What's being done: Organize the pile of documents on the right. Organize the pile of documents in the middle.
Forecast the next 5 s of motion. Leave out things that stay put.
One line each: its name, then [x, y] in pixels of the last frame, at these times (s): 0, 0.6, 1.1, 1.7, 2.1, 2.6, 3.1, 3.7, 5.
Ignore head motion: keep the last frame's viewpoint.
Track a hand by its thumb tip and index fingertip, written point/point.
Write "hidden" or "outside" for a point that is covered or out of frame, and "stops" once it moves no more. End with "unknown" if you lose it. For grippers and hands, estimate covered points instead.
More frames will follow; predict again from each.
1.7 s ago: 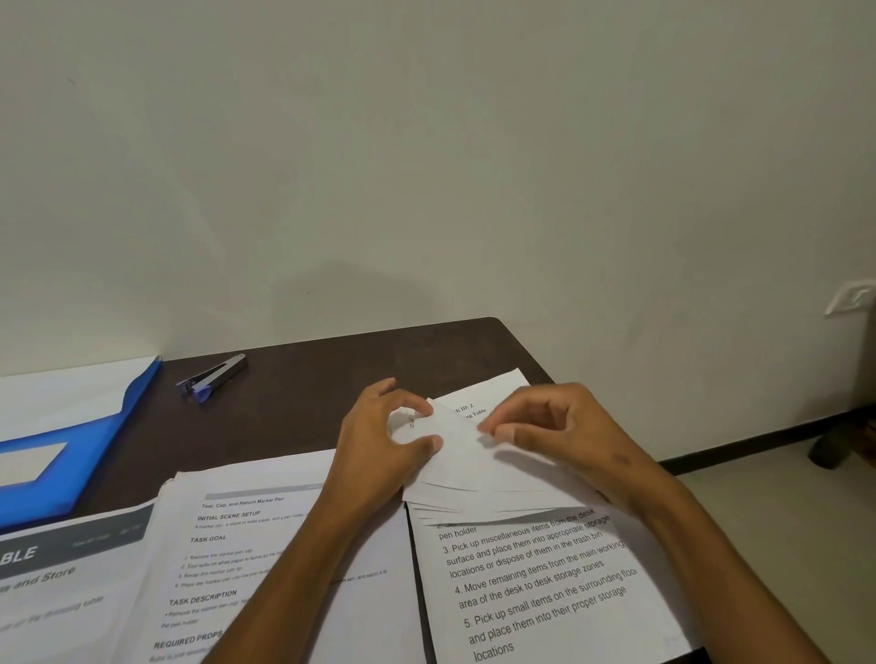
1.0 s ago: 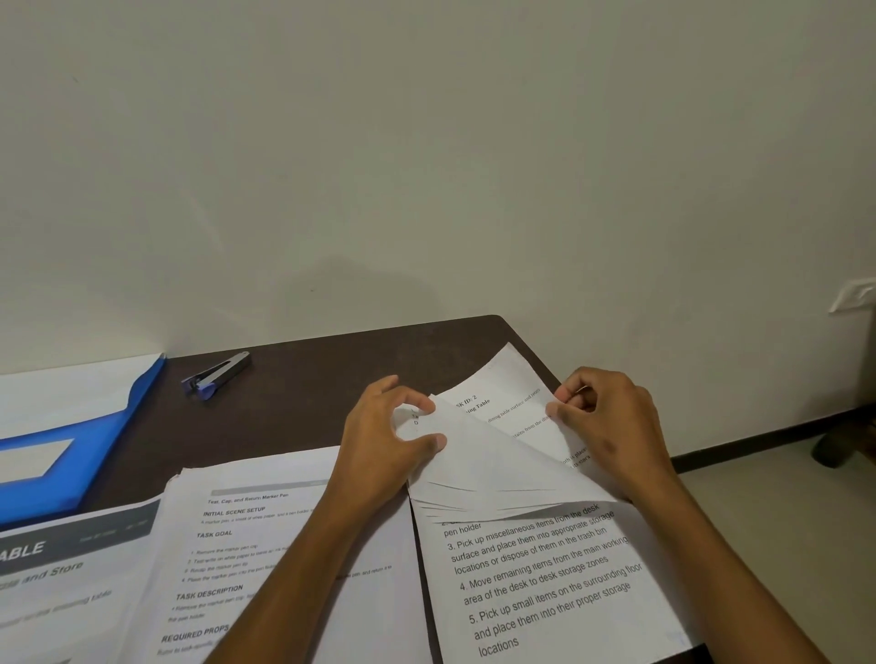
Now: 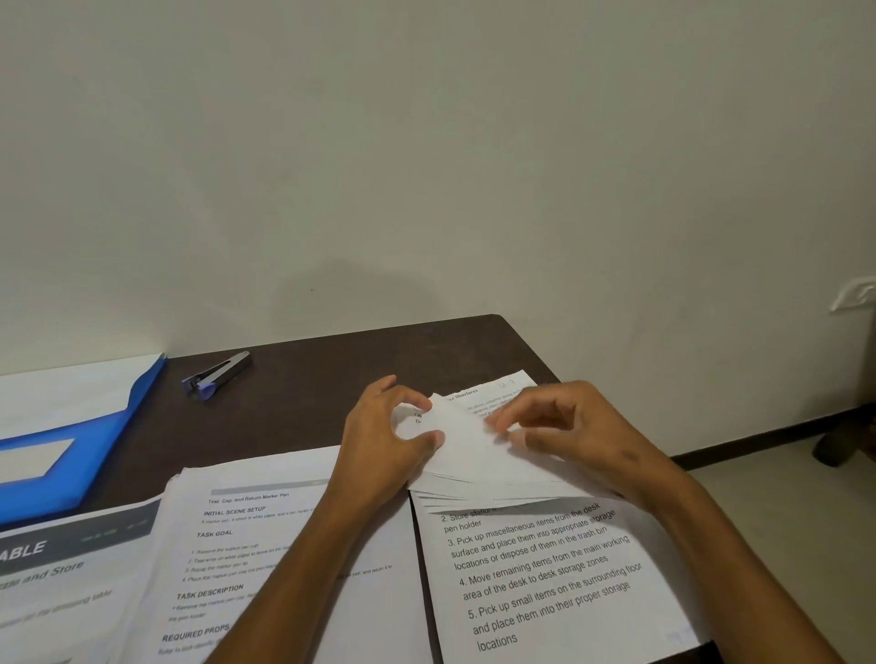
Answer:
stack of large-print Desk Organization documents: [531, 537] [532, 537] [532, 537] [533, 528] [526, 512] [530, 511] [526, 508] [563, 370] [567, 518]
left hand: [441, 431]/[428, 409] [441, 435]/[428, 409] [437, 438]/[426, 409] [407, 417]/[422, 407] [389, 409]/[396, 386] [390, 415]/[406, 392] [403, 417]/[409, 378] [447, 310]/[474, 303] [187, 562]/[184, 518]
right hand: [518, 438]/[502, 432] [551, 415]/[557, 401] [522, 449]/[509, 443] [521, 442]/[507, 401] [558, 411]/[550, 404] [558, 394]/[566, 416] [558, 387]/[574, 415] [671, 255]/[662, 269] [643, 487]/[656, 489]

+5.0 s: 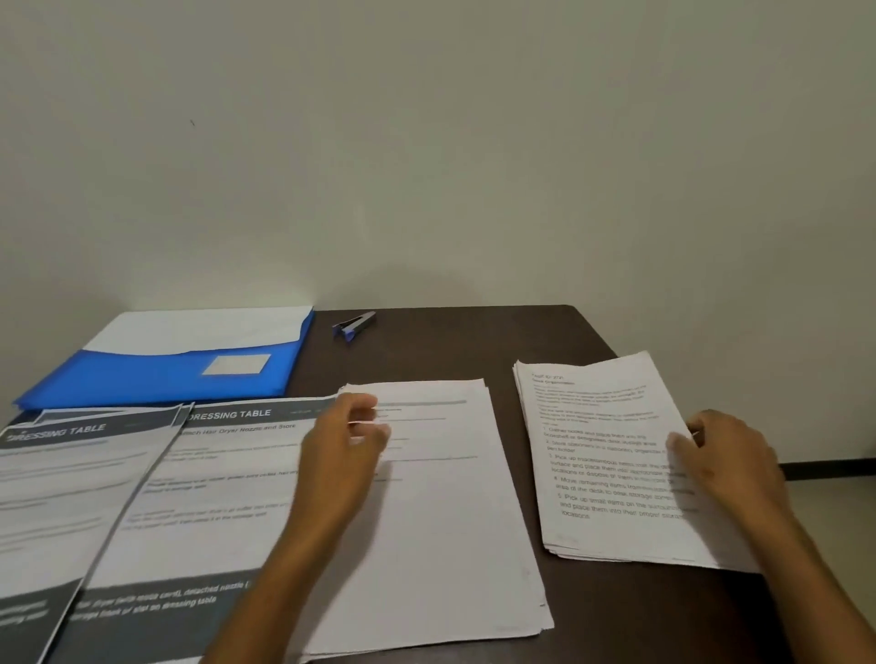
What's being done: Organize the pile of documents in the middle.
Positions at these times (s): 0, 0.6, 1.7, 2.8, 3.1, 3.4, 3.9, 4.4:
stack of large-print Desk Organization documents: [619, 452] [642, 464] stops
stack of small-print task documents: [422, 500] [425, 498] [442, 360] [444, 367] [443, 364] [452, 424] [422, 467] [416, 474]
Marker Pen task sheet: [422, 500] [425, 498] [442, 360] [444, 367] [443, 364] [452, 420] [425, 462] [440, 451]
left hand: [379, 422]/[376, 398] [311, 474]/[328, 477] [339, 305]/[348, 293] [368, 269]/[352, 193] [357, 270]/[339, 195] [341, 335]/[375, 334] [329, 386]/[346, 383] [317, 380]/[336, 369]
right hand: [681, 438]/[691, 442] [490, 458]/[508, 448] [509, 341]/[512, 324] [505, 353]/[525, 342] [500, 359]/[518, 346] [518, 380]/[516, 368] [487, 430]/[489, 414] [501, 426]/[496, 404]

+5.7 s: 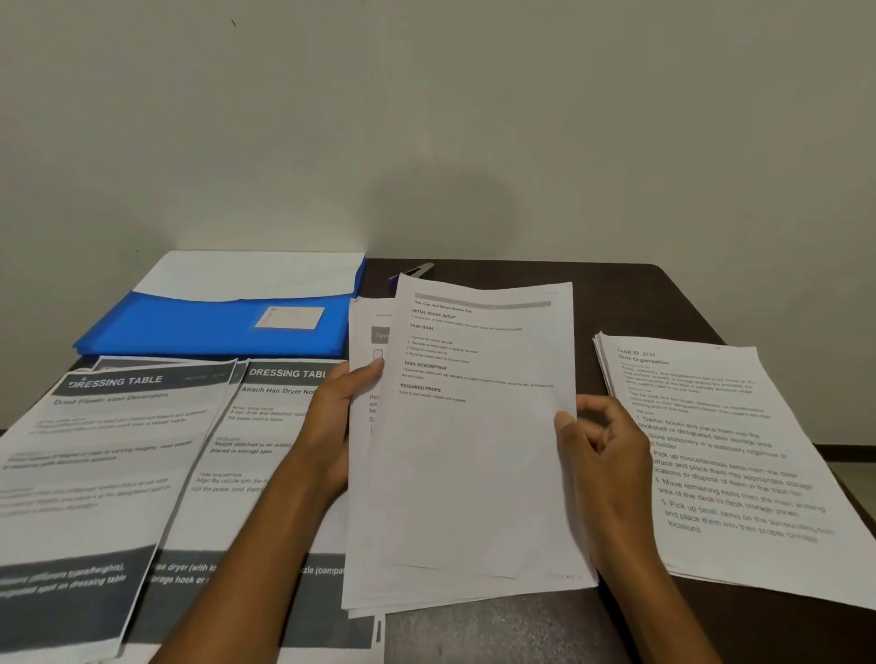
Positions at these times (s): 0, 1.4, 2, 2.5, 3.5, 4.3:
stack of small-print task documents: [454, 459] [424, 455] [387, 396] [417, 414] [439, 449] [440, 452]
Marker Pen task sheet: [485, 427] [522, 408] [559, 441] [542, 458] [564, 374] [564, 374]
Dehumidifier Box Replacement sheet: [367, 418] [393, 440] [395, 389] [420, 410] [441, 446] [450, 443]
left hand: [388, 365]/[400, 344] [376, 359]/[380, 346] [341, 354]/[358, 345] [345, 358]/[361, 352] [375, 360]/[379, 354] [379, 358]/[385, 344]
right hand: [565, 414]/[567, 402] [612, 401]/[607, 397] [638, 408]/[627, 410] [589, 415]/[589, 413] [528, 416]/[534, 402] [529, 421]/[541, 409]

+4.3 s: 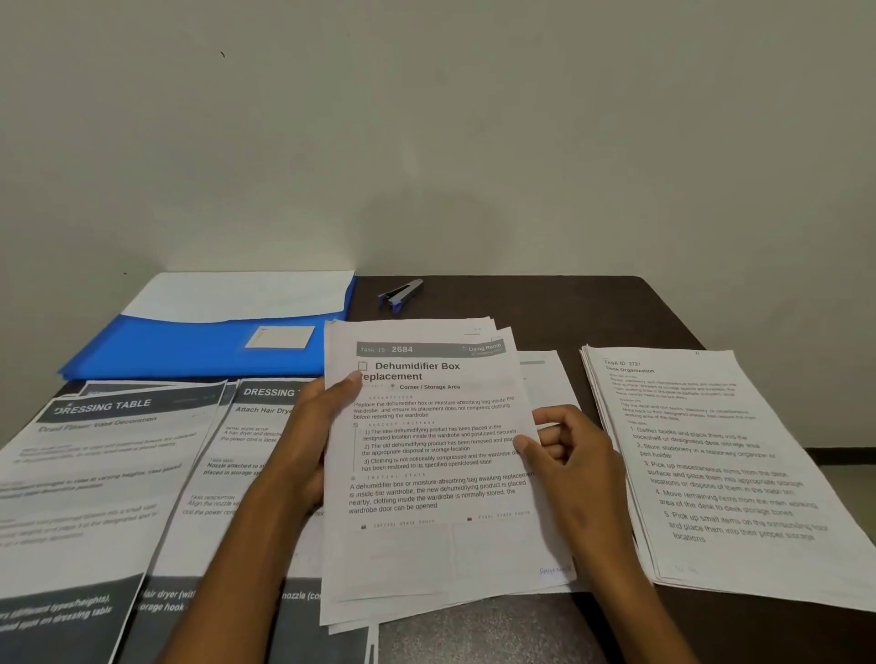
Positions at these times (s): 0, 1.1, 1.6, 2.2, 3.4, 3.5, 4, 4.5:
stack of small-print task documents: [431, 468] [434, 453] [432, 453] [431, 452] [425, 434] [425, 433] [426, 432] [453, 436]
Marker Pen task sheet: [547, 387] [547, 387] [547, 387] [547, 387] [553, 424] [554, 425] [564, 420] [570, 417]
Dehumidifier Box Replacement sheet: [441, 459] [443, 442] [440, 439] [439, 438] [433, 423] [433, 422] [434, 420] [454, 430]
left hand: [368, 376]/[374, 362] [369, 378]/[386, 366] [379, 399]/[384, 374] [376, 398]/[386, 371] [365, 390]/[373, 362] [364, 389]/[372, 361] [364, 389]/[376, 367] [375, 387]/[389, 365]
right hand: [519, 434]/[530, 422] [527, 429]/[540, 432] [524, 428]/[537, 431] [529, 431]/[536, 429] [548, 439]/[587, 409] [549, 439]/[589, 411] [592, 392]/[585, 401] [566, 376]/[549, 376]

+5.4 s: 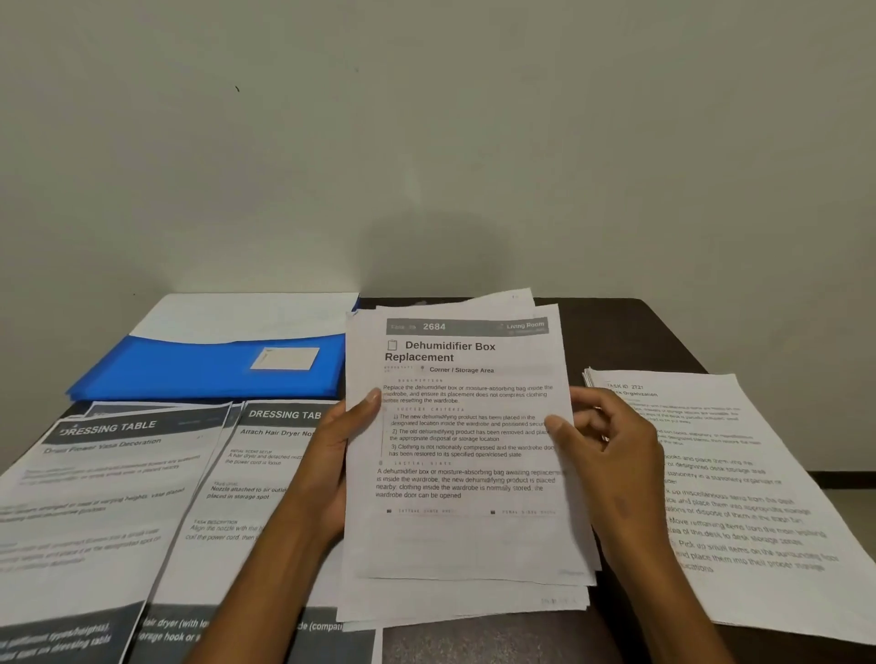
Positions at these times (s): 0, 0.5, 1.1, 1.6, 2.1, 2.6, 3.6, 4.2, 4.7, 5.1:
stack of small-print task documents: [458, 463] [450, 456] [458, 459] [461, 456] [465, 467] [458, 450] [442, 435] [472, 461] [475, 466] [479, 466]
Dehumidifier Box Replacement sheet: [474, 438] [679, 399] [591, 405] hidden hidden hidden hidden hidden hidden hidden
Egg Holder task sheet: hidden [450, 456] [458, 459] [461, 456] [494, 453] [673, 425] [583, 438] [575, 375] hidden hidden
Perfume Classification task sheet: hidden hidden hidden hidden [373, 441] [458, 450] [442, 435] [472, 461] [475, 466] [484, 463]
left hand: [384, 400]/[406, 384] [371, 399]/[390, 384] [379, 399]/[392, 384] [385, 400]/[397, 386] [382, 398]/[400, 388] [370, 392]/[393, 381] [352, 382]/[377, 370] [384, 396]/[400, 383] [394, 398]/[405, 389] [392, 395]/[410, 384]
right hand: [553, 416]/[558, 399] [778, 415]/[772, 408] [629, 383]/[626, 378] [551, 391]/[552, 402] [584, 405]/[584, 411] [779, 416]/[774, 412] [632, 403]/[624, 407] [605, 381]/[596, 380] [577, 375]/[561, 391] [558, 410]/[568, 384]

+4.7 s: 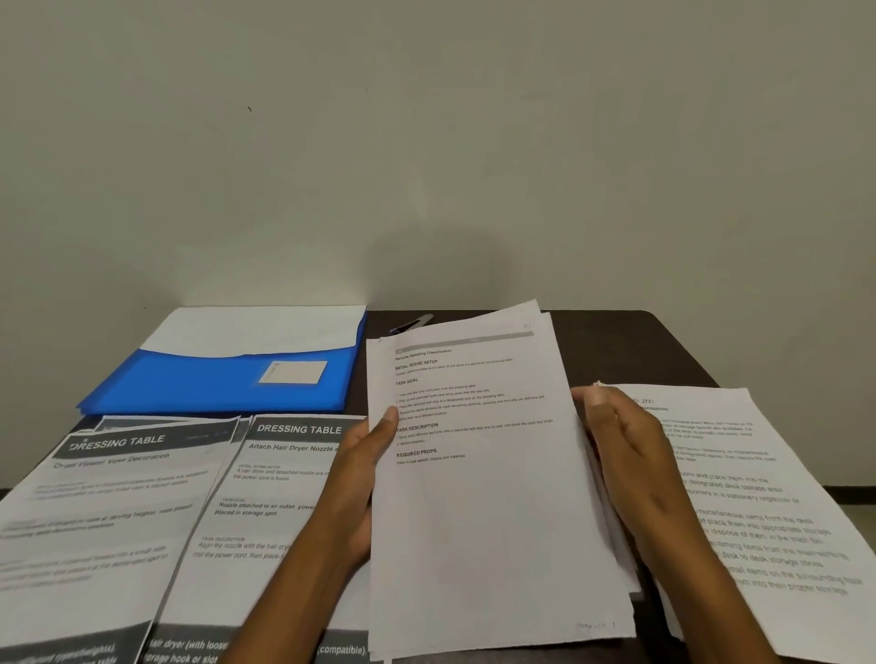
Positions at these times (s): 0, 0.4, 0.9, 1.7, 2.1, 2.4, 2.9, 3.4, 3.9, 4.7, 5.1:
stack of small-print task documents: [485, 482] [488, 482] [484, 492] [477, 465] [474, 467] [468, 474] [457, 487] [465, 492] [465, 480] [481, 480] [480, 472]
Perfume Classification task sheet: [485, 482] [493, 479] [516, 447] [668, 431] [616, 421] [588, 422] [536, 423] [455, 455] [451, 451] [470, 458] [475, 452]
left hand: [402, 412]/[413, 403] [400, 410]/[418, 398] [399, 411]/[416, 399] [385, 404]/[404, 391] [389, 405]/[402, 391] unknown
right hand: [587, 390]/[571, 405] [568, 426]/[578, 399] [602, 412]/[600, 409] [750, 415]/[747, 412] [666, 388]/[661, 392] unknown

